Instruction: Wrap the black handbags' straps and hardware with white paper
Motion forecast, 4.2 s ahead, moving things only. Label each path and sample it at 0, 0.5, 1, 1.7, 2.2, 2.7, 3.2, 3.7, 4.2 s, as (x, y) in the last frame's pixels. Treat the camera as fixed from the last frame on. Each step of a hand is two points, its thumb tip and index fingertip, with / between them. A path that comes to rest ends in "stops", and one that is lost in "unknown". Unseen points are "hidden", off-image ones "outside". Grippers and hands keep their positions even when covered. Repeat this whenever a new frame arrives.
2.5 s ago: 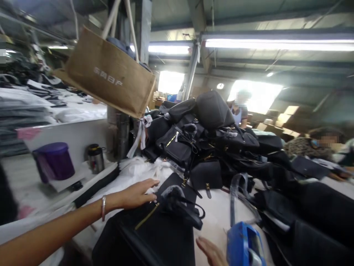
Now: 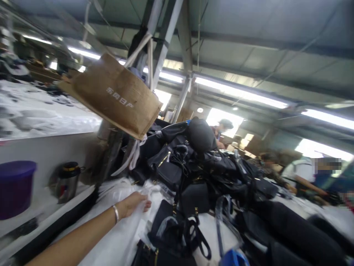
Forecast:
black handbag with strap and gold zipper: (165, 244) (165, 244) (165, 244) (165, 244) (165, 244) (172, 246) (176, 245) (189, 233) (181, 251)
white paper strip: hidden (186, 212) (174, 223) (157, 240) (167, 229) (165, 235) (174, 226) (175, 239) (164, 245)

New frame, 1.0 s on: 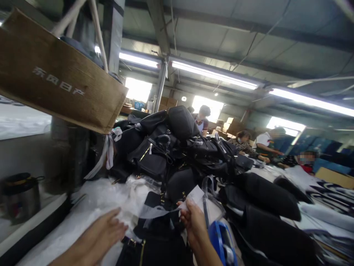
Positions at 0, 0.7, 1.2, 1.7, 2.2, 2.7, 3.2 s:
black handbag with strap and gold zipper: (155, 240) (155, 240) (155, 240) (155, 240) (159, 237) (164, 227) (158, 242)
white paper strip: (160, 211) (143, 231) (154, 218) (154, 223) (162, 214) (160, 227) (150, 235)
left hand: (123, 204)/(124, 210) (149, 198)/(154, 201) (152, 201)/(155, 203) (165, 213)/(160, 216) (167, 201)/(168, 207) (171, 229)/(169, 235) (161, 220)/(160, 223)
right hand: (186, 196)/(186, 199) (153, 237)/(146, 238) (174, 212)/(170, 207) (181, 202)/(177, 204) (192, 226)/(187, 221) (198, 182)/(195, 182) (241, 160)/(236, 162)

